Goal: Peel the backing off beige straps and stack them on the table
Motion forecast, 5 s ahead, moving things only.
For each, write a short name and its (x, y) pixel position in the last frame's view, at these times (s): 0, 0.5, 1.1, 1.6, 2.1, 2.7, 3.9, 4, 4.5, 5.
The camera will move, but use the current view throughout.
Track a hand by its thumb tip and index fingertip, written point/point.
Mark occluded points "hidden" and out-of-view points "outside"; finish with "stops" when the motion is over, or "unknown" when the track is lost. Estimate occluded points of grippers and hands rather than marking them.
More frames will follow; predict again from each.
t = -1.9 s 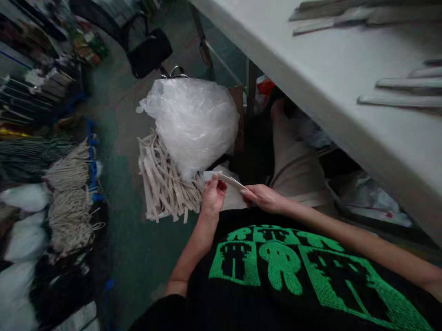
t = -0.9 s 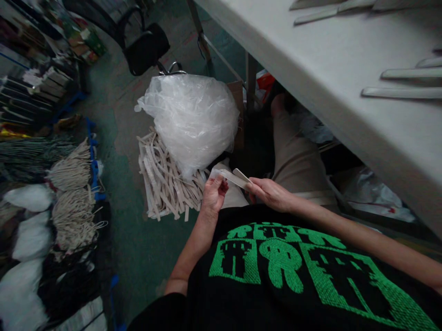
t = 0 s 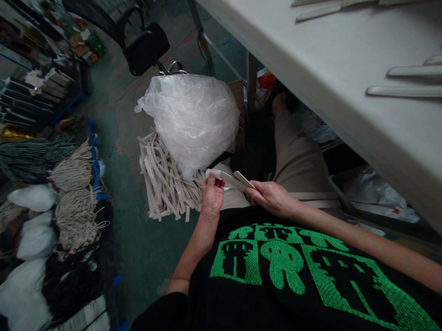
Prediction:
beige strap: (240, 185) (240, 187) (222, 186) (229, 184) (244, 190) (245, 183) (271, 211) (273, 220) (251, 207) (218, 221)
beige strap: (297, 195) (297, 197) (232, 180) (241, 177) (249, 178) (257, 178) (296, 176) (318, 192) (244, 170) (250, 154)
clear plastic sleeve: (213, 174) (216, 176) (187, 175) (200, 176) (207, 178) (218, 171) (247, 202) (245, 209) (245, 206) (216, 223)
left hand: (212, 170)/(213, 175) (223, 177)/(221, 180) (206, 185)/(205, 184) (221, 190)/(224, 184) (224, 183)/(225, 179) (235, 180)/(234, 178) (207, 179)/(219, 178) (196, 176)/(200, 173) (219, 167)/(235, 163) (247, 183)/(249, 194)
right hand: (246, 191)/(254, 200) (246, 191)/(255, 200) (228, 189)/(237, 195) (236, 192)/(250, 197) unknown

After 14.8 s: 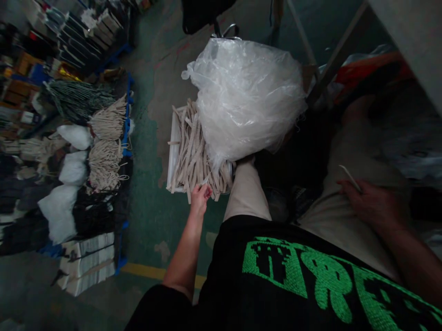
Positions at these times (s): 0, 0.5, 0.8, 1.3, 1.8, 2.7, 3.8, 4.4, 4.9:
beige strap: (354, 182) (331, 241) (265, 189) (280, 181) (280, 172) (368, 245) (364, 237) (330, 211) (331, 228)
clear plastic sleeve: (205, 190) (241, 212) (251, 209) (262, 183) (259, 185) (258, 176) (260, 177) (256, 186) (255, 191)
left hand: (207, 183)/(205, 186) (250, 221)/(245, 219) (255, 223)/(250, 219) (273, 203)/(265, 191) (284, 211)/(276, 210) (272, 179)/(270, 183) (281, 186)/(278, 186) (284, 202)/(282, 204) (285, 207)/(280, 204)
right hand: (340, 181)/(335, 188) (247, 201)/(245, 213) (247, 199)/(254, 198) (264, 190)/(269, 190) (268, 182)/(272, 183) (303, 203)/(296, 213) (287, 197)/(290, 209) (292, 208)/(280, 192) (319, 228)/(308, 201)

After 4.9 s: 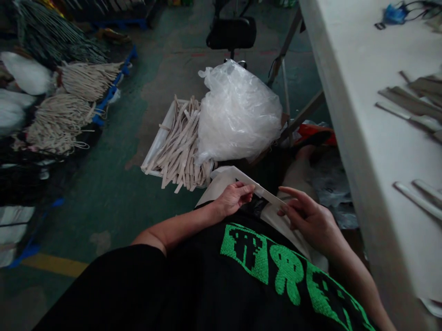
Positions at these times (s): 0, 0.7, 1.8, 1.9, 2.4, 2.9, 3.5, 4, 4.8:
beige strap: (282, 204) (286, 197) (277, 186) (287, 195) (284, 191) (270, 221) (274, 212) (243, 187) (149, 93)
clear plastic sleeve: (238, 175) (238, 170) (261, 173) (258, 171) (262, 173) (255, 198) (262, 206) (234, 196) (151, 111)
left hand: (258, 187)/(252, 189) (257, 181)/(253, 182) (272, 180)/(267, 182) (268, 177)/(261, 179) (268, 178)/(271, 182) (241, 144)/(246, 142) (274, 169)/(277, 168) (260, 179)/(258, 186) (158, 106)/(155, 95)
right hand: (275, 202)/(272, 188) (281, 196)/(279, 179) (280, 192)/(274, 181) (281, 203)/(275, 192) (282, 190)/(274, 190) (337, 209)/(314, 220) (291, 143)/(270, 146) (293, 141)/(280, 144) (284, 200)/(280, 198)

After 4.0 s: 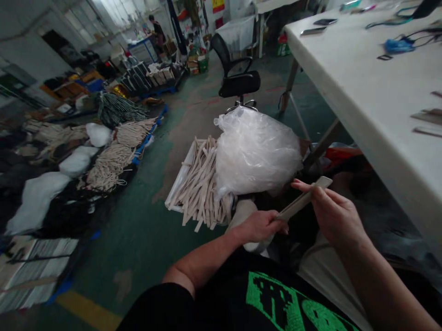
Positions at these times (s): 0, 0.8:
beige strap: (266, 234) (174, 145)
clear plastic sleeve: (257, 245) (175, 158)
left hand: (285, 224)/(284, 233) (181, 154)/(179, 145)
right hand: (313, 186)/(300, 186) (325, 250)/(319, 246)

